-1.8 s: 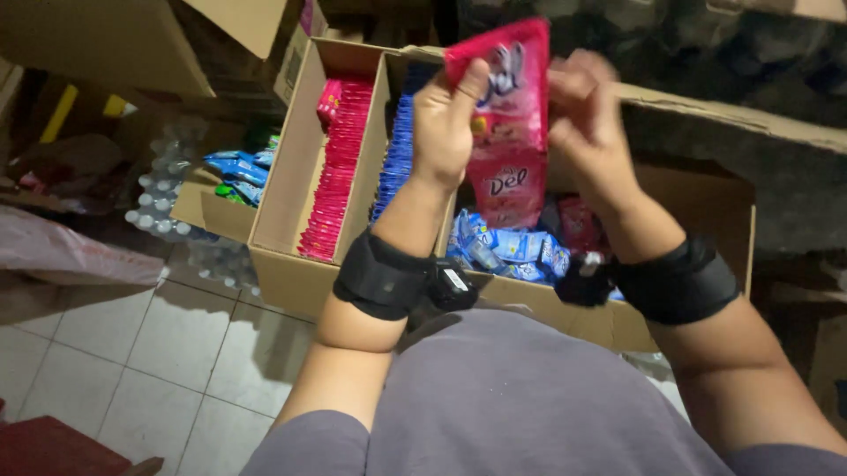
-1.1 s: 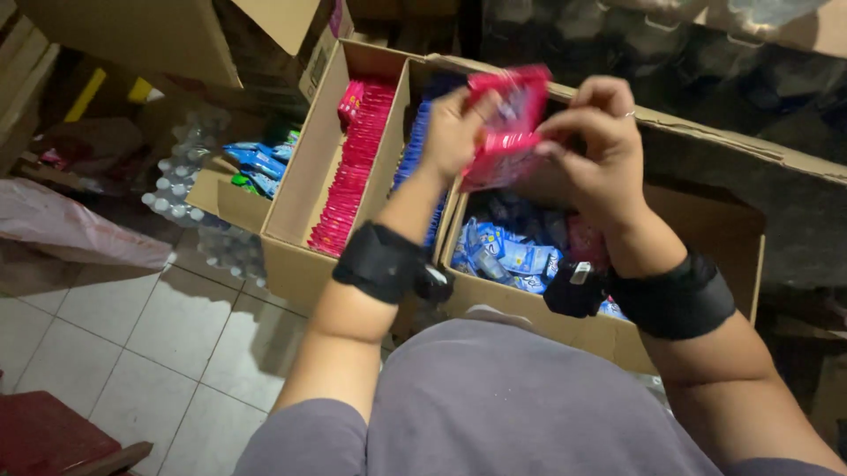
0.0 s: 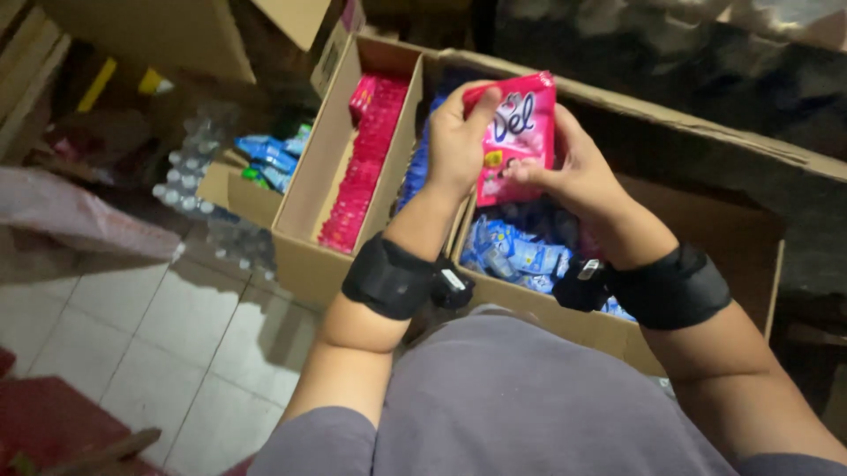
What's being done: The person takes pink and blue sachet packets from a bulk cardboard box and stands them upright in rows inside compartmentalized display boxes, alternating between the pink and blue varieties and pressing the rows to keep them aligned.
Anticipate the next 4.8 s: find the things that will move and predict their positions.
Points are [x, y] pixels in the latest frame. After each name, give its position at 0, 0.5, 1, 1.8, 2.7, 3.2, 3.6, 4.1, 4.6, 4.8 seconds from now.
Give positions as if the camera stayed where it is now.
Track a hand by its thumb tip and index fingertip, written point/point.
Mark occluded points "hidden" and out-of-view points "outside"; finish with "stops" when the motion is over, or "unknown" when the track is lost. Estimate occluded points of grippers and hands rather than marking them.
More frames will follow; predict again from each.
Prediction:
pink Del sachet strip: [515, 139] [381, 133] [345, 112] [354, 103] [348, 118] stops
pink Del sachet strip: [595, 242] [595, 242] [595, 242] [595, 242] [595, 242] [595, 242] [571, 272] [529, 243] [625, 113] [628, 106]
left hand: [497, 91]/[503, 91] [420, 144]/[389, 118] [353, 124]/[351, 117] [377, 142]/[362, 115] [367, 137]/[355, 143] [426, 272]/[429, 214] [413, 291]/[416, 235] [419, 288]/[423, 236] [491, 163]/[487, 150] [556, 85]/[559, 49]
right hand: [519, 164]/[533, 92] [433, 169]/[425, 134] [443, 221]/[466, 180] [430, 219]/[460, 176] [420, 217]/[448, 169] [535, 247]/[542, 238] [561, 275]/[561, 272] [505, 270]/[498, 259] [592, 171]/[587, 136] [638, 95]/[657, 47]

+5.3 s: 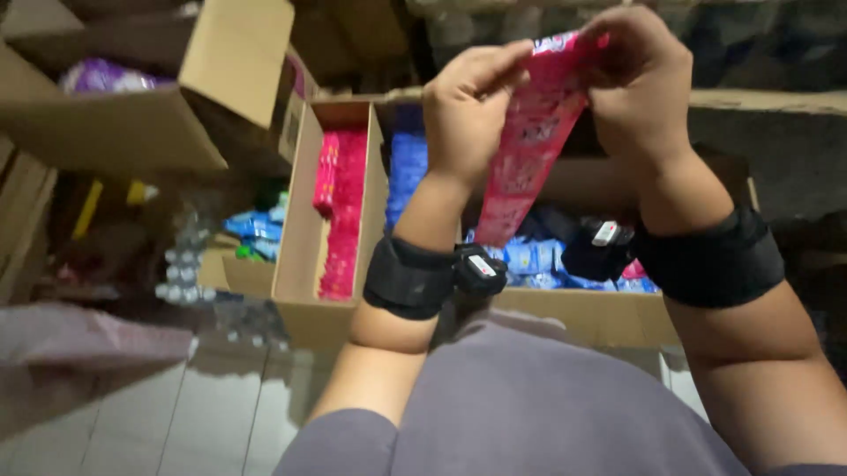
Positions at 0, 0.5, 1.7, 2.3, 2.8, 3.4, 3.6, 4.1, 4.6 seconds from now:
pink Del sachet strip: [536, 130] [533, 142] [534, 164] [563, 115] [647, 146] [513, 164] [514, 161] [536, 169] [553, 136]
left hand: [514, 78]/[524, 43] [518, 81]/[515, 68] [517, 111]/[513, 97] [514, 198]/[515, 167] [521, 192]/[534, 176] [468, 147]/[475, 157] [496, 136]/[493, 108] [522, 115]/[518, 99] [545, 96]/[546, 72]
right hand: [580, 67]/[587, 42] [558, 78]/[572, 68] [550, 99]/[553, 93] [661, 13]/[658, 23] [833, 22]/outside [527, 181]/[517, 159] [537, 179]/[518, 150] [549, 161]/[534, 145] [584, 88]/[622, 57]

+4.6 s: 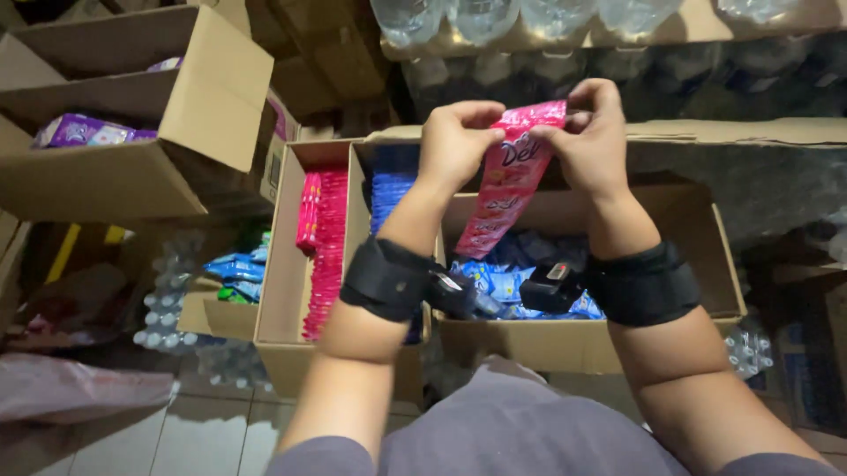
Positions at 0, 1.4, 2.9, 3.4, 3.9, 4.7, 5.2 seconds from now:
pink Del sachet strip: [511, 172] [484, 193] [469, 196] [466, 208] [471, 197] [392, 184] [456, 188]
left hand: [503, 133]/[502, 110] [474, 199]/[491, 162] [461, 192]/[468, 168] [458, 163]/[456, 154] [481, 182]/[476, 158] [328, 148]/[332, 155] [426, 163]/[445, 150]
right hand: [537, 126]/[570, 97] [511, 145]/[517, 142] [488, 159]/[487, 155] [485, 161]/[482, 154] [499, 143]/[530, 118] [469, 222]/[451, 198] [467, 161]/[473, 155]

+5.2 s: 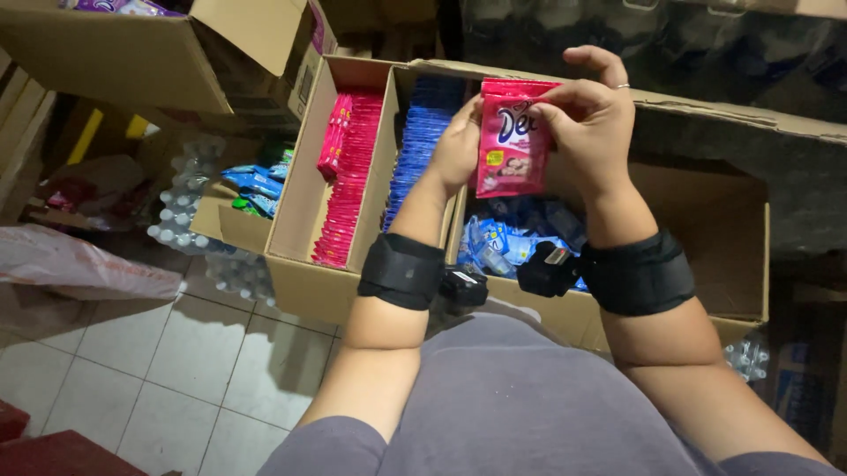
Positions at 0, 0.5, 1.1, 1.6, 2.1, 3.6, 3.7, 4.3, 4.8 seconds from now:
pink Del sachet strip: [513, 139] [519, 150] [517, 148] [456, 121] [335, 140] [327, 178] [326, 174] [327, 171] [331, 156]
left hand: [487, 104]/[509, 95] [517, 117]/[522, 110] [515, 107]/[512, 93] [482, 120]/[450, 86] [356, 144]/[300, 113] [339, 166]/[333, 155] [346, 166]/[340, 155] [362, 193]/[355, 186] [394, 176]/[382, 172]
right hand: [534, 109]/[543, 104] [527, 117]/[530, 104] [530, 102]/[533, 94] [475, 136]/[468, 108] [410, 198]/[412, 144] [435, 243]/[456, 184] [434, 244]/[455, 186] [437, 243]/[458, 185] [442, 242]/[464, 183]

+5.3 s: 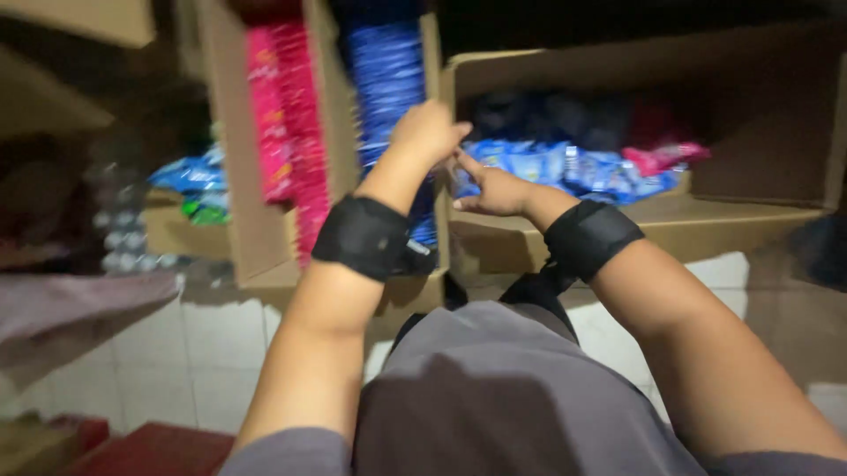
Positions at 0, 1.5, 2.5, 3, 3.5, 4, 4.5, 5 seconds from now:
pink Del sachet strip: [662, 153] [606, 102] [697, 177] [628, 152] [640, 109] [625, 145] [591, 130] [431, 126]
left hand: [467, 129]/[442, 127] [404, 157]/[382, 120] [635, 122]/[672, 97] [515, 87]/[508, 46] outside [600, 57]/[591, 46] [570, 56]/[589, 3] [286, 2]/[295, 32]
right hand: [454, 207]/[446, 144] [651, 119]/[619, 113] [802, 27]/[675, 76] [669, 50]/[641, 26] outside [693, 40]/[701, 25] [652, 81]/outside [550, 183]/[548, 138]

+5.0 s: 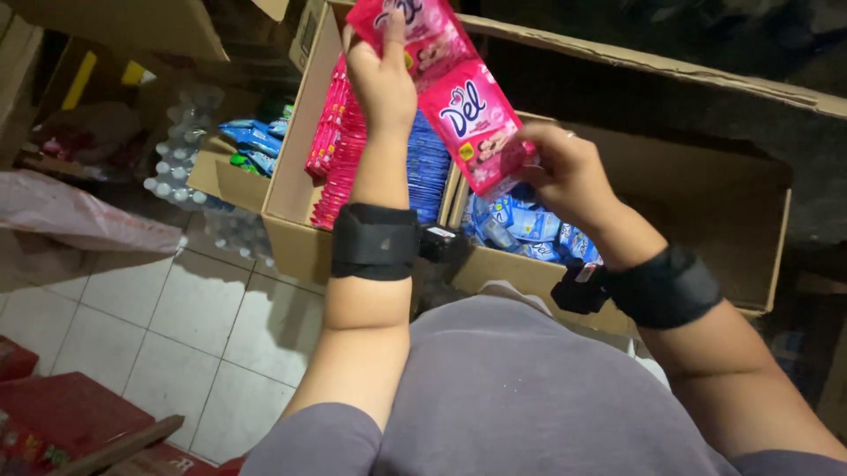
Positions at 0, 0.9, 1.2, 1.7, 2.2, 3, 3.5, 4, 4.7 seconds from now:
pink Del sachet strip: [450, 90] [501, 125] [511, 144] [512, 141] [429, 97] [503, 147] [503, 144] [507, 149] [501, 122]
left hand: [393, 13]/[389, 37] [477, 107]/[490, 60] [496, 95]/[487, 71] [518, 117]/[508, 86] [384, 36]/[394, 30] [471, 107]/[502, 97] [497, 97]/[494, 87] [499, 108]/[495, 94] [517, 157]/[492, 76]
right hand: [516, 174]/[518, 131] [522, 91]/[530, 77] [527, 87]/[538, 76] [546, 82]/[576, 62] [492, 182]/[484, 131] [515, 107]/[526, 102] [514, 108]/[529, 86] [521, 106]/[531, 97] [529, 83]/[536, 86]

